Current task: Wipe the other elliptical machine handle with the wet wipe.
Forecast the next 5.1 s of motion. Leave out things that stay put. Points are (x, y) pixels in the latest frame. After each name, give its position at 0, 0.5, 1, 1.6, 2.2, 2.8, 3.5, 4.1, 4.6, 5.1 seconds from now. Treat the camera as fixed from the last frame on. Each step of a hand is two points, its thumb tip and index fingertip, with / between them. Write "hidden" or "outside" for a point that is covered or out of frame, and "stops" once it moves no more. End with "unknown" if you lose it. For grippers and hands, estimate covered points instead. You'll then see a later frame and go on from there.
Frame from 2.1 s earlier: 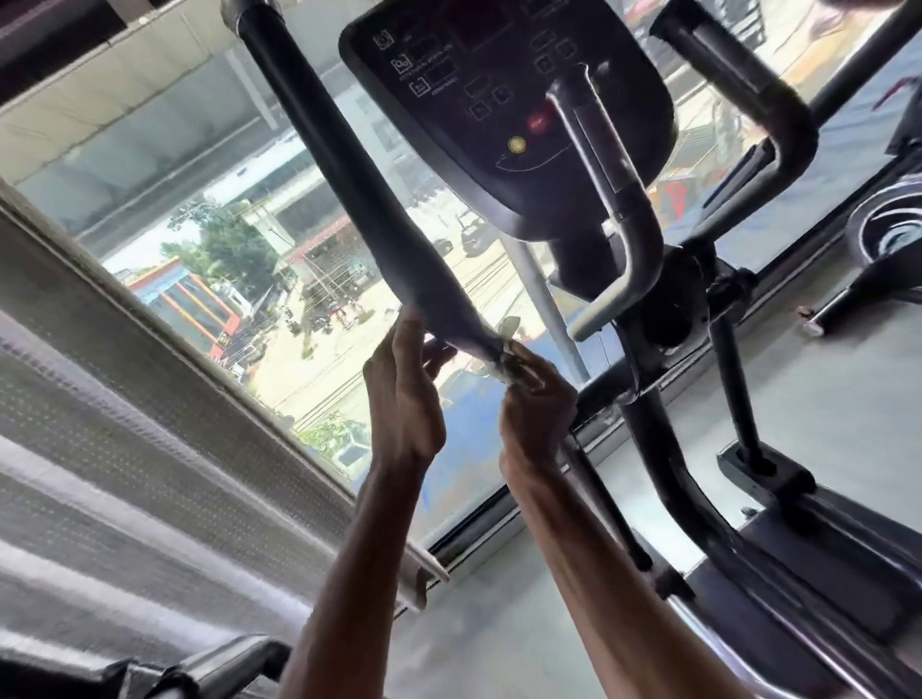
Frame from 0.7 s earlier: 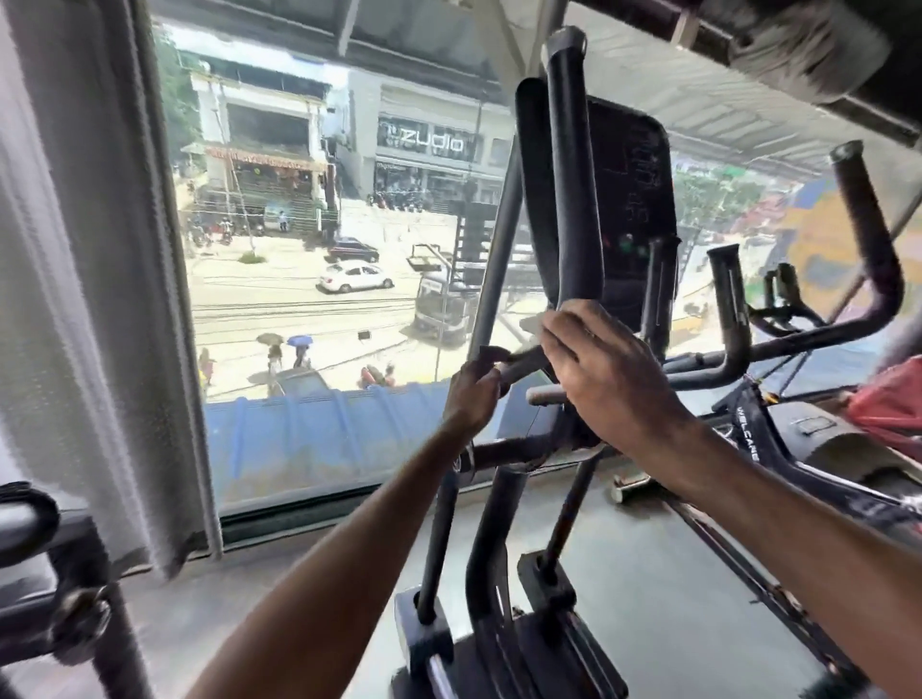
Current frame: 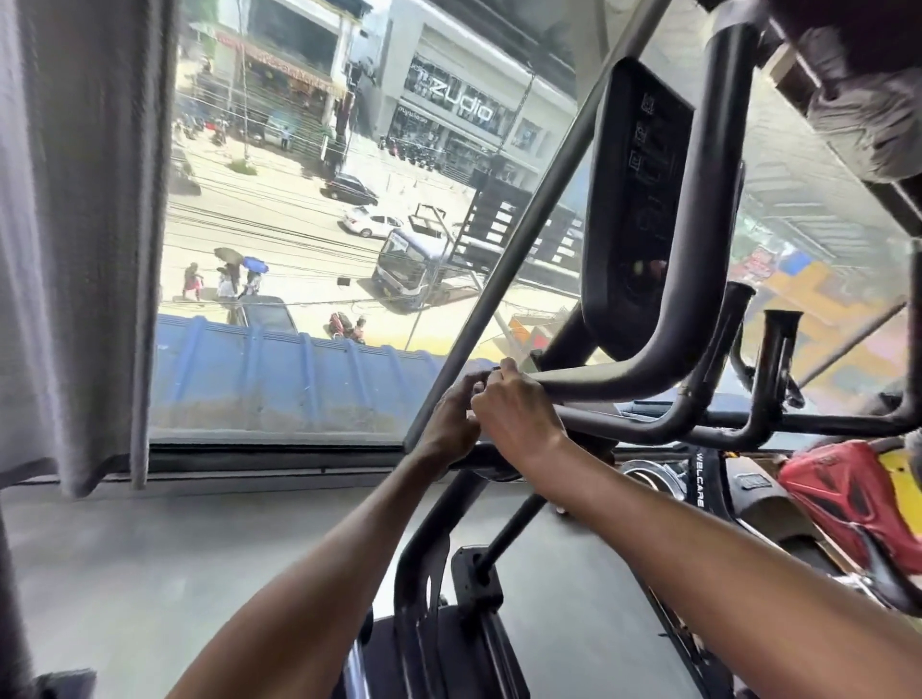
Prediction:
white wet wipe: (478, 389) (519, 377) (585, 357) (635, 317) (670, 132) (683, 180) (593, 370) (520, 402) (482, 420) (534, 491)
left hand: (477, 413)/(488, 378) (478, 418)/(479, 400) (516, 396)/(530, 364) (550, 373)/(566, 359) (663, 307)/(672, 336) (656, 341)/(673, 349) (527, 402)/(552, 377) (467, 408)/(479, 386) (470, 392)/(496, 388) (529, 464)/(536, 459)
right hand: (505, 401)/(503, 394) (482, 401)/(486, 394) (603, 398)/(616, 409) (705, 313)/(657, 295) (743, 93)/(685, 97) (765, 162)/(703, 161) (624, 400)/(633, 411) (506, 390)/(507, 381) (512, 434)/(513, 433) (549, 482)/(547, 474)

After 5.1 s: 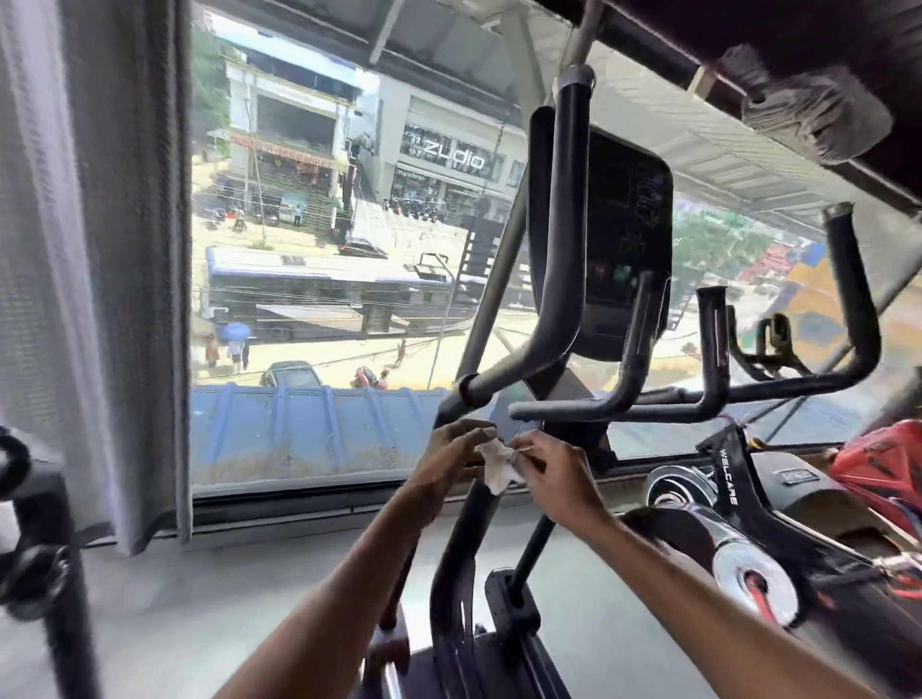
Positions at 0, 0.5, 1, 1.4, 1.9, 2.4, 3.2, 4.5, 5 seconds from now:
white wet wipe: (497, 464) (448, 546) outside outside outside outside (87, 430) outside outside
left hand: (489, 441)/(497, 437) (448, 532)/(428, 547) outside outside unknown
right hand: (509, 455)/(506, 449) (454, 546)/(449, 539) outside/(234, 668) outside outside outside (204, 379)/(250, 331) outside outside

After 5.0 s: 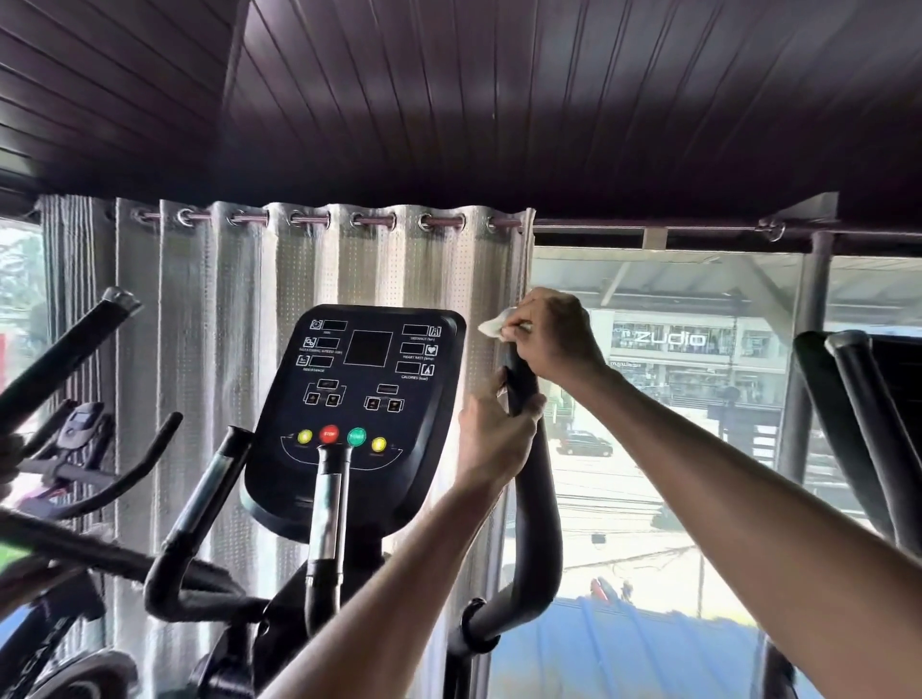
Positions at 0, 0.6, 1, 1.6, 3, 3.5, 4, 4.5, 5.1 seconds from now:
white wet wipe: (496, 326) (491, 316) (491, 327) (498, 382) (494, 390) (497, 386) (493, 366) (493, 357) (498, 388)
left hand: (539, 395)/(516, 373) (538, 398)/(510, 368) (539, 399)/(513, 371) (548, 432)/(539, 442) (544, 442)/(536, 449) (545, 444)/(536, 444) (545, 444)/(529, 433) (546, 454)/(541, 456) (546, 476)/(544, 469)
right hand: (507, 333)/(505, 330) (500, 313)/(502, 306) (492, 323)/(491, 314) (494, 369)/(497, 365) (501, 379)/(497, 374) (503, 377)/(502, 372) (500, 361)/(500, 355) (509, 355)/(507, 349) (503, 386)/(511, 386)

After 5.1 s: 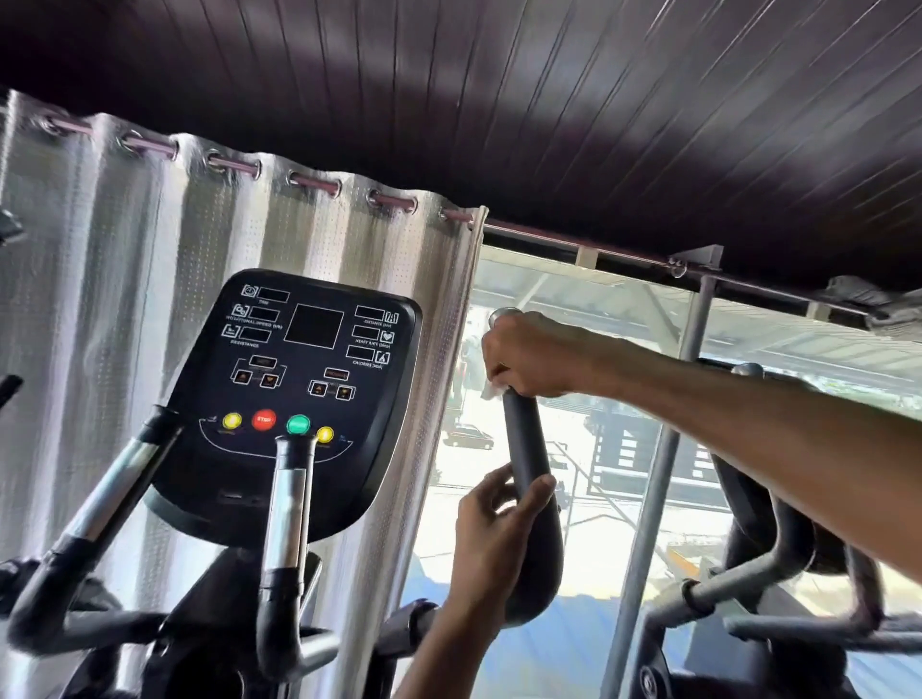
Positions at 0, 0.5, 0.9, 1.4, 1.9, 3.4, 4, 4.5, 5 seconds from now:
white wet wipe: (491, 388) (492, 377) (511, 349) (525, 403) (501, 438) (501, 432) (499, 446) (501, 439) (494, 422)
left hand: (555, 481)/(542, 473) (561, 525)/(544, 513) (551, 523)/(544, 519) (550, 526)/(550, 536) (552, 527)/(548, 540) (550, 542)/(548, 549) (553, 547)/(547, 544) (549, 552)/(545, 543) (557, 567)/(548, 560)
right hand: (498, 387)/(504, 388) (505, 377)/(503, 378) (522, 362)/(527, 354) (534, 424)/(532, 419) (522, 436)/(511, 433) (523, 455)/(516, 452) (519, 451)/(515, 453) (524, 447)/(517, 449) (510, 436)/(506, 439)

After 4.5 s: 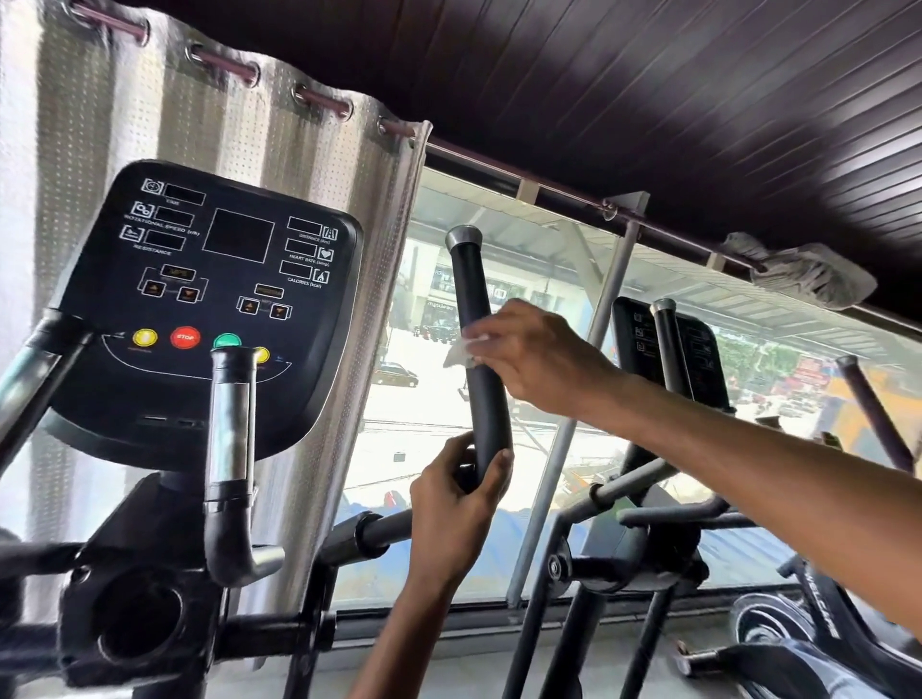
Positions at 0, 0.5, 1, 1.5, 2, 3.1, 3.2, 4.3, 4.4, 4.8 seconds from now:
white wet wipe: (460, 352) (452, 336) (489, 381) (504, 366) (510, 402) (501, 357) (510, 387) (504, 391) (484, 397) (463, 382)
left hand: (502, 451)/(498, 444) (509, 464)/(499, 458) (511, 479)/(499, 463) (495, 476)/(498, 458) (510, 395)/(511, 377) (464, 403)/(472, 401) (464, 407)/(473, 407) (466, 450)/(474, 460) (461, 470)/(477, 477) (428, 520)/(460, 493)
right hand: (482, 359)/(474, 361) (467, 350)/(462, 352) (513, 398)/(504, 385) (510, 381)/(512, 403) (527, 399)/(512, 394) (513, 371)/(508, 384) (513, 388)/(509, 402) (513, 417)/(505, 400) (508, 413)/(497, 399) (480, 387)/(473, 392)

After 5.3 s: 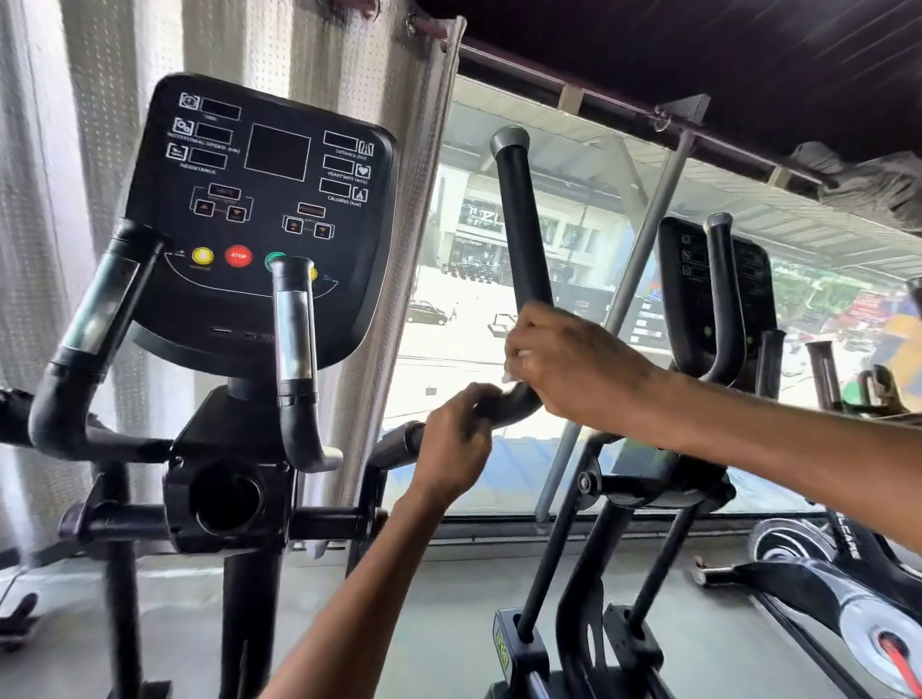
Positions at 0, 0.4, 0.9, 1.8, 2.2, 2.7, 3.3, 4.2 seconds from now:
white wet wipe: (510, 370) (502, 392) (472, 403) (433, 417) (447, 408) (467, 394) (494, 376) (528, 240)
left hand: (482, 426)/(502, 403) (475, 451)/(463, 408) (457, 462)/(451, 409) (417, 467)/(409, 427) (405, 478)/(399, 430) (415, 474)/(406, 433) (454, 425)/(461, 401) (512, 385)/(524, 383)
right hand: (528, 382)/(527, 395) (522, 388)/(523, 410) (500, 412)/(503, 426) (438, 433)/(440, 438) (422, 434)/(417, 429) (423, 437)/(423, 434) (524, 379)/(518, 395) (551, 263)/(538, 254)

